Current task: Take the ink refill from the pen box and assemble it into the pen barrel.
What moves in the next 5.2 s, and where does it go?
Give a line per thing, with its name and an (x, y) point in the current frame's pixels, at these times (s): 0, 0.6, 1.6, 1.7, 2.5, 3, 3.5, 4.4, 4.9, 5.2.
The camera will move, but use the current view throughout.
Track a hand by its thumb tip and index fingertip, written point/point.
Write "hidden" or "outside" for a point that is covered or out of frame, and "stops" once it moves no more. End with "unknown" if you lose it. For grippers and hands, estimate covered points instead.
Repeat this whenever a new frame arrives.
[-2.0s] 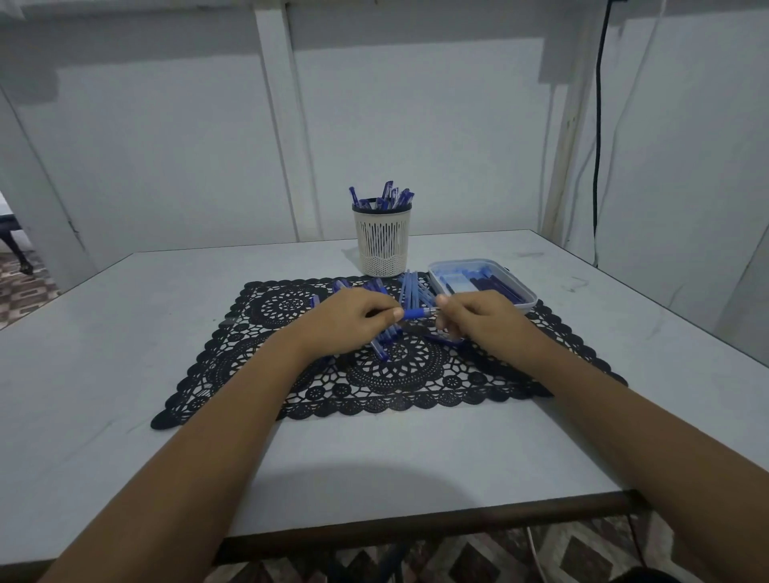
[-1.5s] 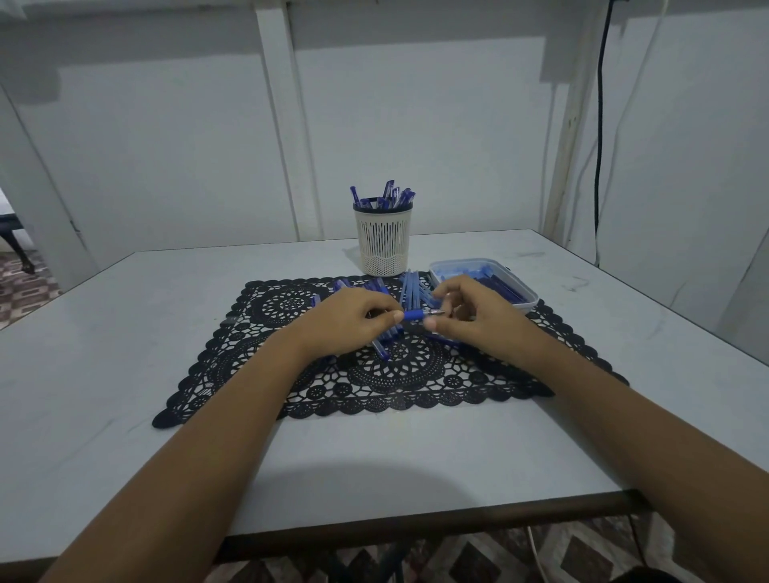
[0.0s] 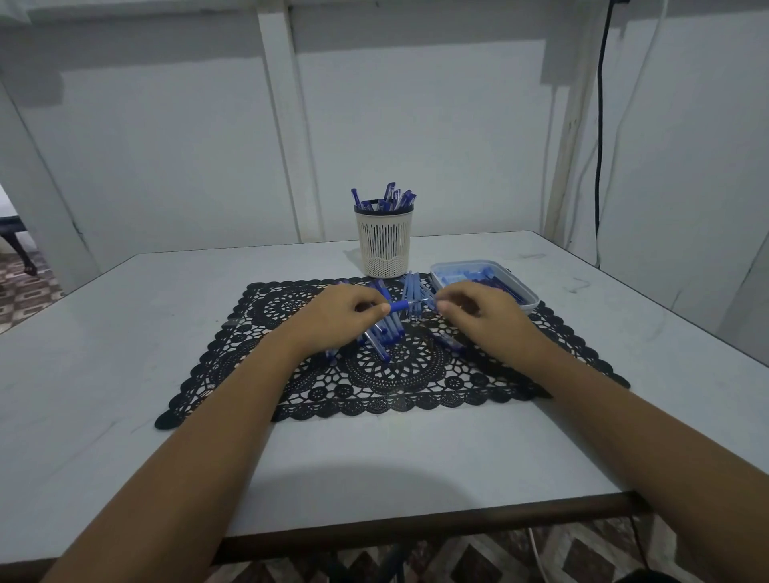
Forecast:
blue pen with clear barrel: (394, 308) (380, 307) (369, 300) (369, 299) (375, 302) (375, 299) (378, 296) (380, 299) (393, 311) (396, 306)
pale empty ink refill: (421, 302) (436, 297) (429, 298) (431, 298) hidden hidden hidden hidden hidden hidden
dark blue ink refill: hidden hidden hidden hidden (450, 254) (430, 292) (428, 291) (429, 296) (424, 307) (430, 301)
left hand: (388, 302)/(391, 311) (375, 302)/(378, 312) (360, 295)/(360, 304) (359, 295)/(360, 304) (367, 300)/(369, 304) (368, 297)/(371, 302) (374, 296)/(378, 306) (374, 297)/(379, 305) (386, 309)/(389, 307) (390, 306)/(394, 303)
right hand: (437, 303)/(431, 296) (475, 282)/(472, 289) (433, 276)/(438, 291) (452, 266)/(455, 277) (466, 264)/(467, 271) (453, 295)/(441, 290) (453, 297)/(442, 289) (453, 302)/(440, 294) (449, 305)/(436, 304) (445, 284)/(436, 278)

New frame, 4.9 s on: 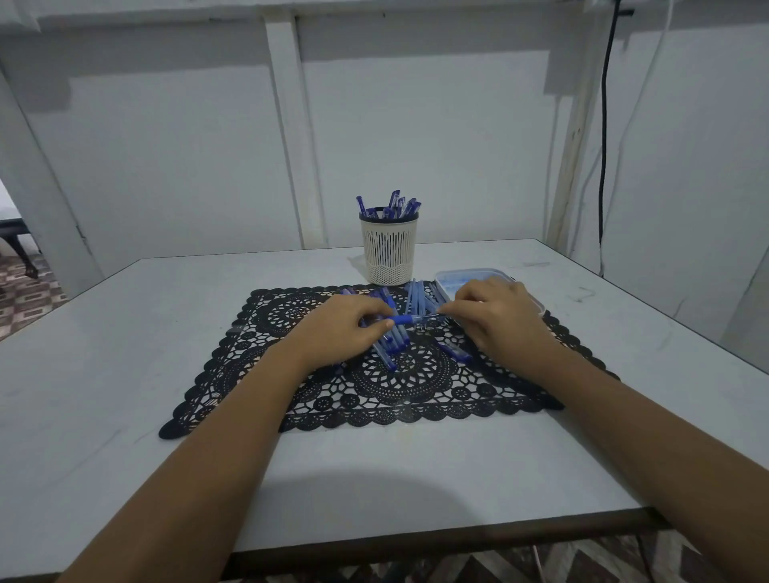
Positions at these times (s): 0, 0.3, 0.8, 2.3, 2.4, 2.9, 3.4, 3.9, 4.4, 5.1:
blue pen with clear barrel: (399, 320) (402, 315) (407, 319) (416, 317) (416, 317) (419, 324) (418, 325) (422, 323) (404, 321) (412, 320)
blue and clear pen cap: (454, 352) (454, 352) (454, 352) (454, 352) (454, 352) (454, 352) (454, 352) (454, 352) (453, 349) (444, 316)
small silver pen tip: hidden hidden (440, 309) (440, 311) (440, 310) (440, 321) (440, 323) (444, 322) (425, 319) hidden
left hand: (392, 318)/(394, 315) (396, 314)/(399, 311) (399, 316)/(404, 315) (408, 315)/(415, 315) (408, 314)/(415, 313) (414, 321)/(418, 320) (412, 322)/(417, 321) (417, 321)/(419, 314) (399, 318)/(401, 313) (408, 318)/(412, 313)
right hand: (455, 315)/(442, 313) (451, 294)/(442, 287) (451, 299)/(431, 286) (441, 302)/(442, 323) (447, 296)/(445, 313) (442, 308)/(444, 329) (441, 312)/(443, 328) (442, 321)/(443, 326) (442, 338)/(445, 338) (446, 317)/(437, 309)

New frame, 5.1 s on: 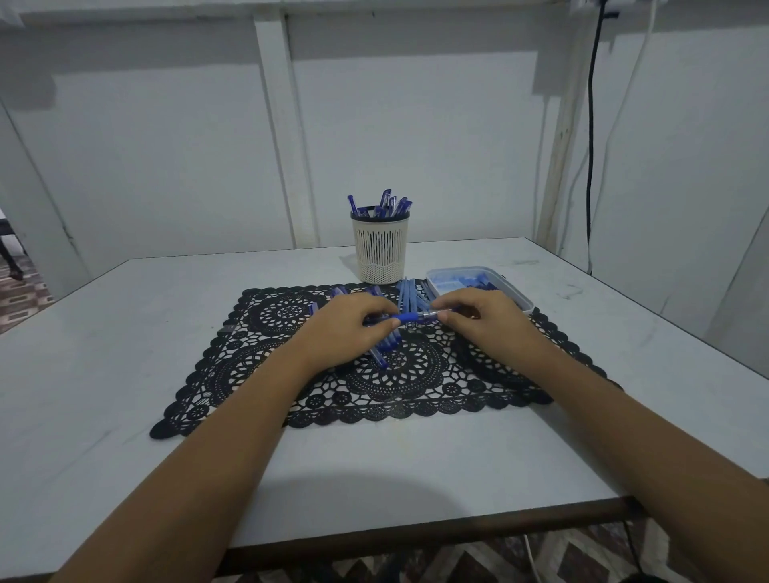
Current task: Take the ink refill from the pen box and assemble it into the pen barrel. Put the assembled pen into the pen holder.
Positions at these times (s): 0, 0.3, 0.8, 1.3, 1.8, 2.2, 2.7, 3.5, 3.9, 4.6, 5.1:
blue pen with clear barrel: (402, 317) (400, 323) (403, 326) (404, 305) (349, 143) (370, 207) (360, 210) stops
blue pen with clear barrel: (314, 309) (314, 309) (314, 309) (314, 309) (314, 309) (314, 309) (314, 309) (339, 304) (396, 335) (401, 336) (373, 307)
blue and clear pen cap: (435, 314) (418, 322) (415, 325) (416, 302) (336, 104) hidden hidden hidden hidden hidden hidden
left hand: (399, 316)/(403, 311) (416, 329)/(411, 326) (415, 332)/(414, 339) (410, 307)/(409, 314) (349, 122)/(343, 124) (370, 188)/(368, 190) (347, 243)/(345, 246) (345, 300)/(347, 296) (401, 331)/(399, 331) (404, 332)/(403, 334) (373, 306)/(370, 306)
right hand: (437, 314)/(427, 306) (421, 319)/(416, 312) (420, 325)/(419, 321) (425, 301)/(416, 288) (419, 335)/(412, 320) (422, 338)/(418, 339) (420, 337)/(412, 323) (429, 323)/(422, 308) (412, 336)/(424, 337) (413, 337)/(405, 331) (427, 329)/(417, 314)

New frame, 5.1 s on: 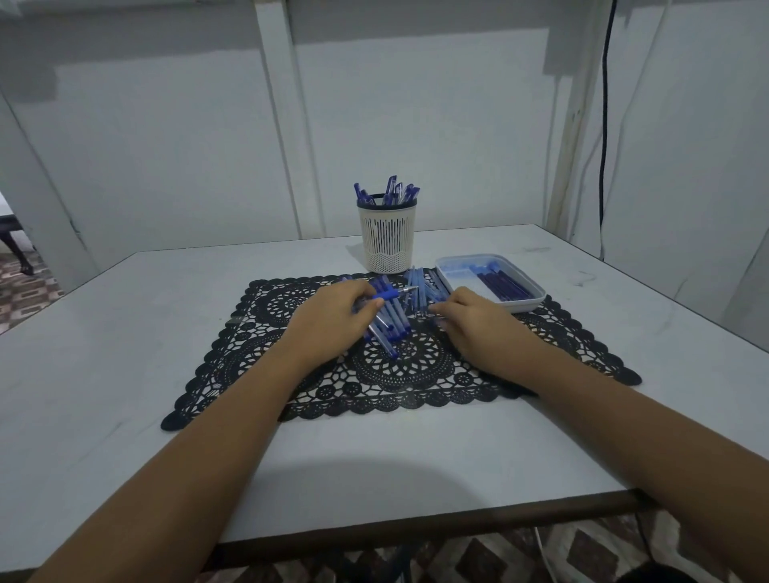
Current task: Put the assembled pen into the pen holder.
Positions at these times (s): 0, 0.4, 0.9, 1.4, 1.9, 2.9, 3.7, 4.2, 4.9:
blue pen with clear barrel: (383, 296) (395, 284) (407, 294) (405, 303) (405, 304) (386, 286) (403, 302) (382, 287) (387, 289)
pale empty ink refill: hidden hidden hidden hidden hidden hidden hidden (458, 244) (413, 294)
small silver pen tip: (408, 288) (420, 278) (428, 284) (429, 291) (423, 294) (415, 304) (418, 309) hidden hidden
left hand: (382, 295)/(378, 296) (392, 281)/(392, 280) (402, 293)/(402, 295) (399, 296)/(399, 319) (399, 302)/(400, 305) (380, 283)/(380, 301) (398, 297)/(397, 305) (377, 286)/(377, 294) (380, 289)/(379, 298)
right hand: (438, 318)/(427, 303) (437, 268)/(441, 287) (427, 273)/(441, 301) (423, 300)/(421, 300) (422, 287)/(425, 310) (425, 313)/(427, 311) (420, 291)/(415, 286) (501, 230)/(496, 235) (453, 256)/(452, 266)

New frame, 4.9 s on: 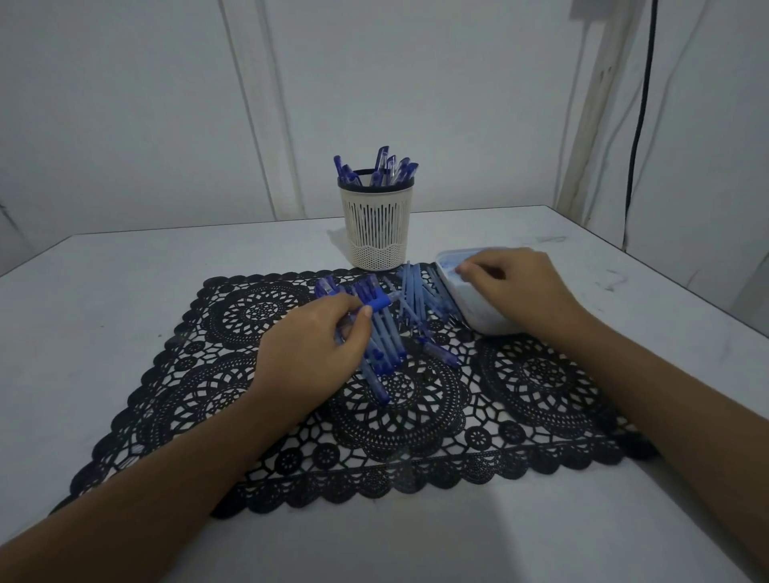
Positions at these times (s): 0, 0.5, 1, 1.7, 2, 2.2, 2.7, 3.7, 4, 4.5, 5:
blue pen with clear barrel: (375, 304) (377, 307) (379, 305) (373, 298) (374, 299) (378, 308) (388, 316) (382, 308) (390, 317) (400, 325) (401, 326)
dark blue ink refill: hidden (492, 282) (460, 257) (452, 285) (448, 288) (447, 288) (431, 301) (407, 298) (417, 308) hidden hidden
small silver pen tip: hidden hidden hidden hidden hidden hidden hidden (417, 339) (445, 301) (429, 320) (431, 321)
left hand: (365, 305)/(364, 314) (365, 307)/(366, 315) (370, 307)/(371, 309) (366, 301)/(368, 306) (365, 301)/(369, 306) (372, 306)/(372, 311) (383, 315)/(382, 318) (377, 308)/(379, 314) (383, 317)/(384, 322) (392, 331)/(396, 318) (394, 332)/(397, 319)
right hand: (461, 257)/(458, 268) (491, 297)/(508, 302) (483, 271)/(473, 260) (478, 291)/(465, 286) (476, 291)/(463, 286) (489, 279)/(472, 279) (450, 290)/(442, 277) (425, 343)/(414, 338) (440, 303)/(432, 296) (426, 312)/(426, 309) (428, 316)/(431, 321)

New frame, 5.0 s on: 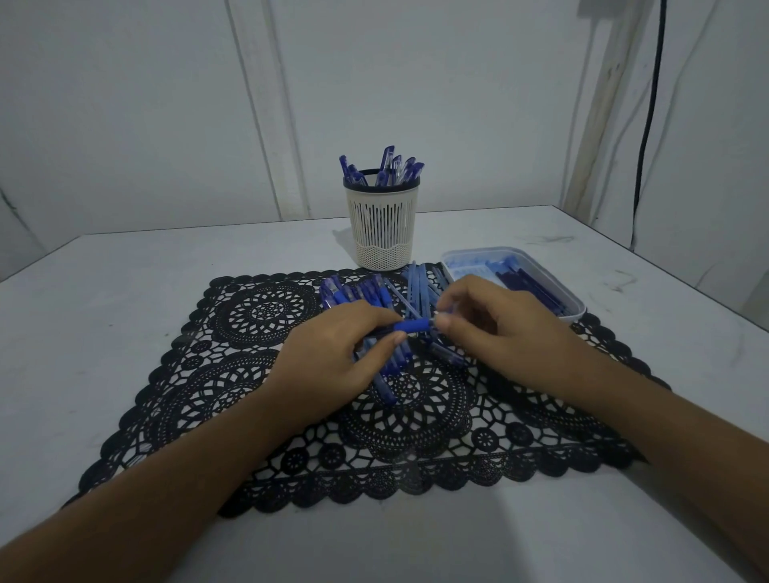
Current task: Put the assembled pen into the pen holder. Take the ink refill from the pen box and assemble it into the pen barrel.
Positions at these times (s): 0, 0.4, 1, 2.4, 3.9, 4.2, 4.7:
blue pen with clear barrel: (407, 326) (407, 326) (408, 324) (412, 319) (368, 177) stops
blue pen with clear barrel: hidden hidden hidden hidden (377, 364) (377, 364) (339, 382)
blue and clear pen cap: (446, 353) (446, 353) (446, 353) (448, 310) hidden hidden hidden
left hand: (400, 332)/(403, 319) (400, 331)/(403, 320) (400, 325)/(400, 315) (410, 315)/(416, 310) (345, 146)/(349, 153) (340, 291)/(336, 291) (331, 305)/(323, 304)
right hand: (434, 316)/(438, 322) (434, 321)/(437, 330) (430, 324)/(434, 316) (441, 314)/(424, 299) (415, 344)/(399, 301) (414, 345)/(397, 312) (413, 347)/(395, 316)

